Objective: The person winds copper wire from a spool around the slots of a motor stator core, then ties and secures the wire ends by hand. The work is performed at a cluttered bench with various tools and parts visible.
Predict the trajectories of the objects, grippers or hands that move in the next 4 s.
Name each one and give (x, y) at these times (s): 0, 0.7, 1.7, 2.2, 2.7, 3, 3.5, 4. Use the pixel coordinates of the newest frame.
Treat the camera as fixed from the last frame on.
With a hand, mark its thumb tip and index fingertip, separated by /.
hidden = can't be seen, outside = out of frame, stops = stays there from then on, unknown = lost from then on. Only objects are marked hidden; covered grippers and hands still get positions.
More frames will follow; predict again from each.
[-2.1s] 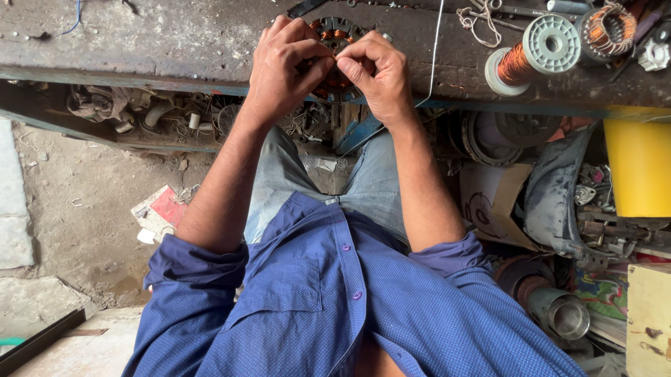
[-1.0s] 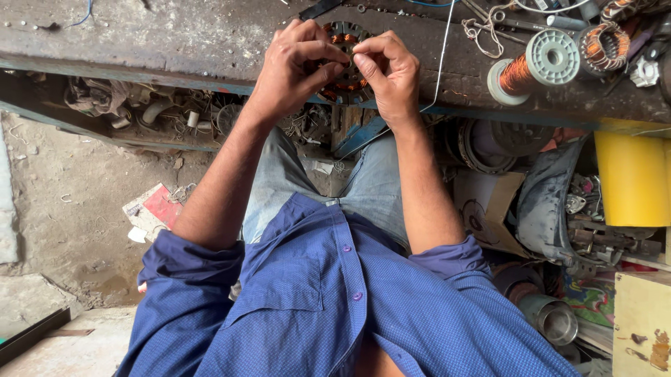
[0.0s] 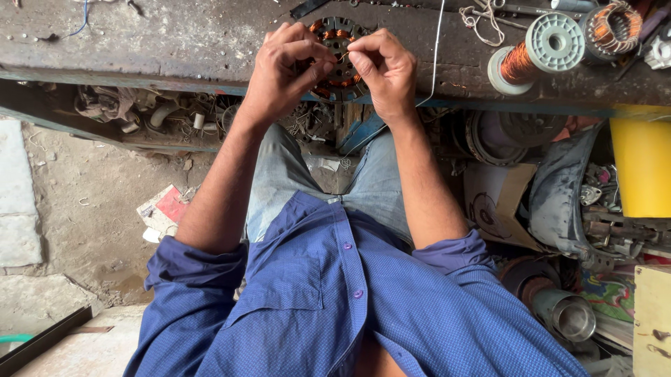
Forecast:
round stator core with copper windings: (335, 59) (335, 59) (335, 59) (335, 59) (325, 74) (312, 72) (315, 70) (319, 63)
thin copper wire end: (342, 54) (339, 53) (333, 61) (330, 65) (325, 61) (321, 59) (315, 55) (316, 55)
left hand: (331, 67)/(328, 60) (329, 76)/(330, 67) (330, 73)/(319, 59) (320, 71)/(315, 55) (320, 75)/(318, 66) (308, 73)/(312, 59) (306, 47)/(305, 37) (316, 58)/(289, 65)
right hand: (353, 54)/(353, 53) (349, 51)/(357, 54) (351, 63)/(354, 61) (336, 72)/(344, 60) (329, 87)/(329, 61) (325, 71)/(326, 62) (323, 68)/(326, 57) (320, 63)/(322, 52)

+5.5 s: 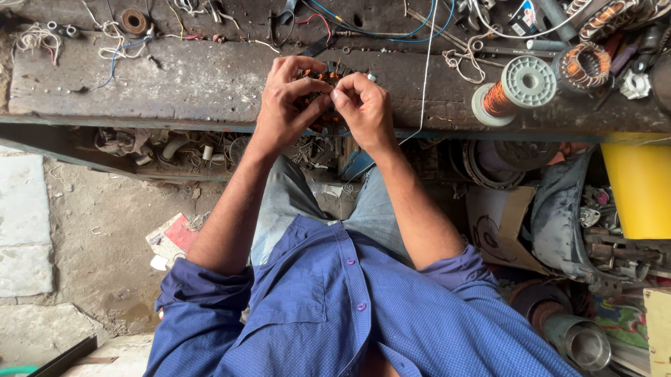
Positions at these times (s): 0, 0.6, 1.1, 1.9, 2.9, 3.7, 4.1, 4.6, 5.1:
thin copper wire end: (332, 90) (330, 97) (322, 101) (331, 96) hidden (317, 92) (316, 104) (333, 97) (311, 104)
left hand: (328, 100)/(325, 87) (324, 96)/(320, 91) (320, 92)/(314, 89) (330, 106)/(323, 97) (321, 102)/(315, 96) (307, 109)/(310, 104) (300, 110)/(305, 112) (290, 119)/(291, 111) (309, 109)/(304, 104)
right hand: (332, 90)/(337, 94) (336, 98)/(337, 98) (325, 110)/(325, 105) (332, 99)/(333, 94) (329, 92)/(330, 85) (323, 100)/(325, 92) (326, 101)/(327, 95) (352, 83)/(351, 77) (318, 113)/(320, 103)

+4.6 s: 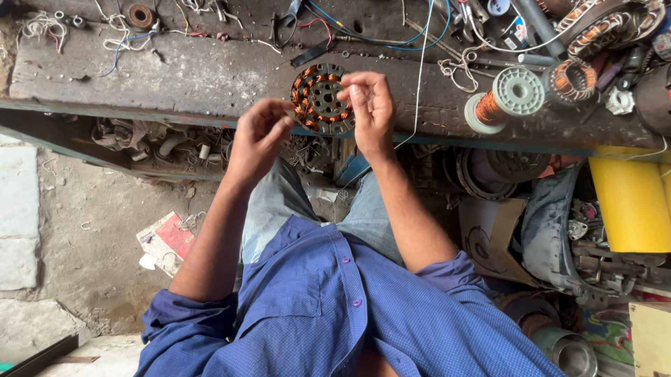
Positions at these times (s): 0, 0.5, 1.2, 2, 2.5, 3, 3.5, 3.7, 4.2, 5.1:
thin copper wire end: (333, 101) (312, 106) (336, 99) (337, 94) (345, 93) (361, 122) (363, 120) (362, 118) (363, 112) (364, 102)
left hand: (291, 119)/(292, 112) (310, 110)/(306, 105) (324, 109)/(320, 103) (304, 123)/(296, 116) (331, 101)/(331, 89) (292, 73)/(288, 75) (315, 96)/(305, 79) (303, 80)/(307, 81) (309, 86)/(309, 80) (286, 77)/(287, 79)
right hand: (351, 88)/(351, 82) (318, 114)/(321, 105) (347, 94)/(352, 89) (355, 95)/(362, 83) (359, 94)/(360, 86) (384, 90)/(390, 96) (379, 88)/(381, 83) (380, 90)/(383, 75) (401, 159)/(405, 149) (371, 103)/(373, 92)

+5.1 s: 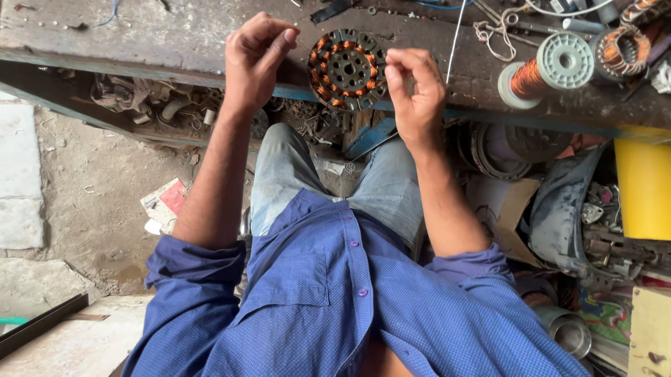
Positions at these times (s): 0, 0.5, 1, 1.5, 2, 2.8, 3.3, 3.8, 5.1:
thin copper wire end: (382, 67) (367, 58) (354, 50) (356, 52) hidden hidden hidden hidden hidden
left hand: (294, 33)/(295, 35) (275, 17)/(278, 26) (308, 51)/(299, 40) (293, 39)/(292, 40) (303, 147)/(293, 121) (339, 41)/(345, 27) (348, 36)/(341, 34) (401, 253)/(380, 245) (319, 43)/(314, 32)
right hand: (390, 69)/(393, 55) (402, 47)/(420, 29) (363, 55)/(361, 42) (360, 55)/(361, 50) (392, 41)/(374, 27) (379, 45)/(368, 35) (371, 30)/(369, 30) (385, 36)/(384, 35) (379, 19)/outside

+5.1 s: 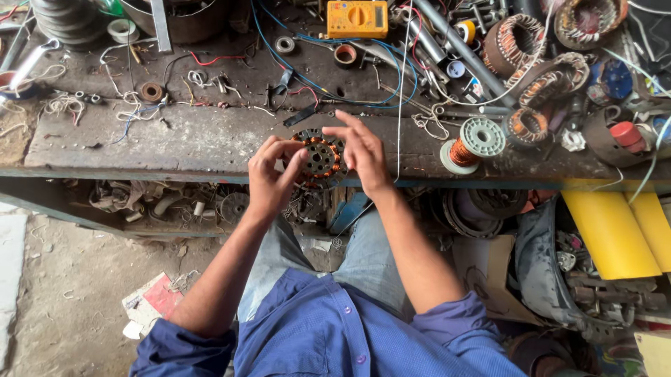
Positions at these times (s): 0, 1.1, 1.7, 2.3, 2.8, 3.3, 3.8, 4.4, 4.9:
left hand: (305, 151)/(300, 144) (307, 153)/(282, 128) (311, 154)/(312, 144) (322, 154)/(322, 149) (310, 163)/(293, 136) (310, 161)/(300, 129) (314, 164)/(319, 144) (315, 158)/(314, 151) (312, 158)/(310, 149)
right hand: (348, 130)/(335, 114) (320, 146)/(320, 132) (335, 140)/(332, 138) (323, 146)/(324, 142) (332, 156)/(354, 130) (307, 158)/(326, 130) (304, 147)/(302, 136) (310, 154)/(315, 111) (308, 138)/(313, 139)

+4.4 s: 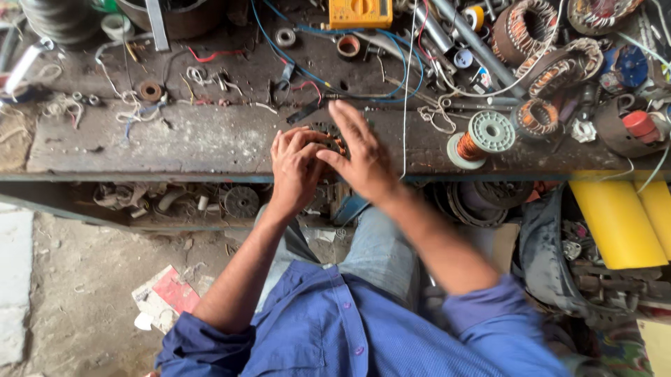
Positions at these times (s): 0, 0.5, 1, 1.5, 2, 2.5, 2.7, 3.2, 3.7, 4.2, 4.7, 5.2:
left hand: (327, 157)/(325, 149) (324, 156)/(322, 148) (325, 153)/(322, 149) (297, 146)/(295, 143) (250, 125)/(251, 129) (268, 126)/(261, 135) (270, 126)/(263, 137) (269, 128)/(262, 138) (285, 155)/(282, 158) (295, 190)/(297, 184) (342, 232)/(342, 225) (268, 206)/(272, 205)
right hand: (323, 153)/(328, 109) (321, 137)/(326, 137) (366, 136)/(359, 155) (364, 134)/(363, 154) (362, 148)/(369, 165) (343, 164)/(343, 160) (349, 159)/(347, 156) (359, 151)/(357, 151) (373, 136)/(364, 141) (371, 137)/(364, 141) (368, 138)/(362, 143) (373, 139)/(368, 140)

